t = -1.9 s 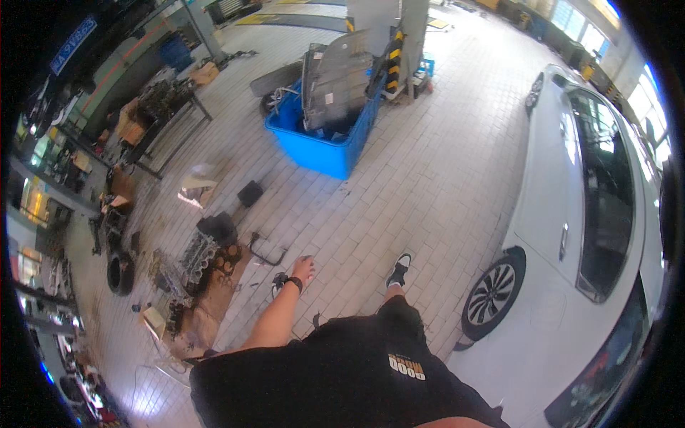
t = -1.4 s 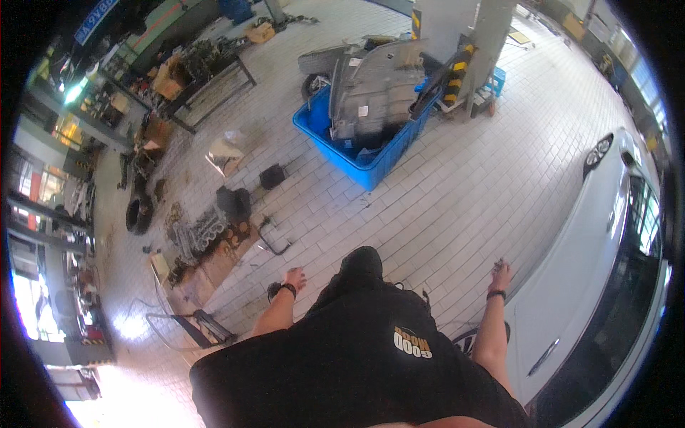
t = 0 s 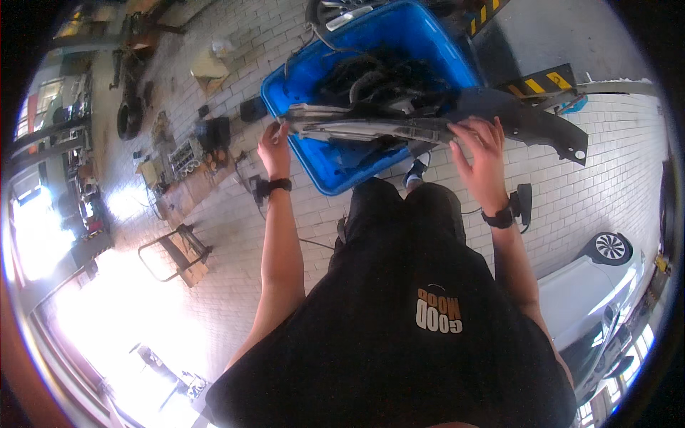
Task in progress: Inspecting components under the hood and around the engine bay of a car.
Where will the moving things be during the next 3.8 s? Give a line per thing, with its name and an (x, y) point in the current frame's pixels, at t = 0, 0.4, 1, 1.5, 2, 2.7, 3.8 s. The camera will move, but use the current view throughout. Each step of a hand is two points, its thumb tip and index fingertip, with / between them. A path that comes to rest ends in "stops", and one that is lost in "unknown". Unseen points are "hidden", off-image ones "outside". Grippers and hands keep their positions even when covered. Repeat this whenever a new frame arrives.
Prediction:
large gray plastic splash shield: (375, 131) (381, 157) (382, 161) (393, 163) (376, 130) (407, 131) (454, 126)
ribbed gray plastic panel: (342, 112) (347, 109) (345, 146) (350, 151) (362, 119) (425, 118) (440, 108)
long black plastic trim panel: (482, 109) (482, 109) (476, 110) (477, 109) (491, 111) (495, 104) (491, 112)
left hand: (286, 120)/(278, 122) (288, 111)/(279, 114) (289, 155)/(284, 148) (295, 168)/(292, 157) (285, 132)/(276, 122) (404, 99)/(398, 89) (449, 143)/(431, 133)
right hand: (457, 144)/(454, 127) (459, 189)/(454, 182) (446, 188)/(444, 179) (463, 180)/(462, 171) (549, 167)/(558, 150) (591, 157)/(596, 144) (568, 107)/(566, 106)

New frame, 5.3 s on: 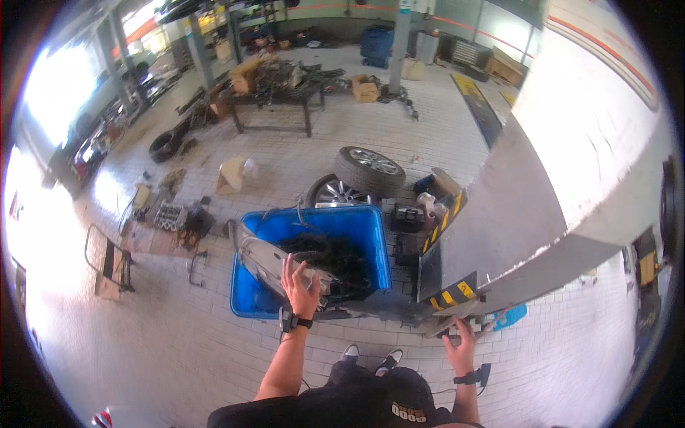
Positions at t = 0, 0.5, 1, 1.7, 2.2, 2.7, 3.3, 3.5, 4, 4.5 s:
large gray plastic splash shield: (280, 273) (309, 303) (309, 303) hidden hidden hidden hidden hidden hidden hidden
left hand: (314, 277)/(303, 264) (304, 317)/(287, 310) (420, 360)/(415, 357) (502, 382)/(496, 383) (531, 363)/(525, 364) (550, 359)/(547, 358) (603, 317)/(600, 318) (603, 318)/(601, 319) (600, 320)/(597, 322) (620, 302)/(618, 303)
right hand: (446, 338)/(456, 318) (469, 398)/(483, 387) outside outside outside (590, 390)/(588, 389) (560, 422)/(558, 422) (572, 407)/(571, 407) (624, 355)/(623, 355) (601, 382)/(600, 382)

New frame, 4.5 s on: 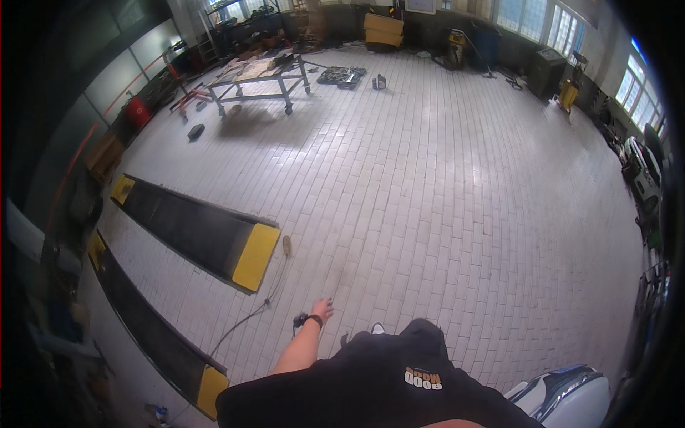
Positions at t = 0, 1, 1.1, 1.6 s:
left hand: (328, 299)/(330, 299) (343, 224)/(343, 229) (346, 191)/(346, 197) (364, 116)/(365, 121)
right hand: (469, 382)/(465, 383) (446, 154)/(444, 156) (455, 170)/(453, 173) (468, 190)/(465, 191)

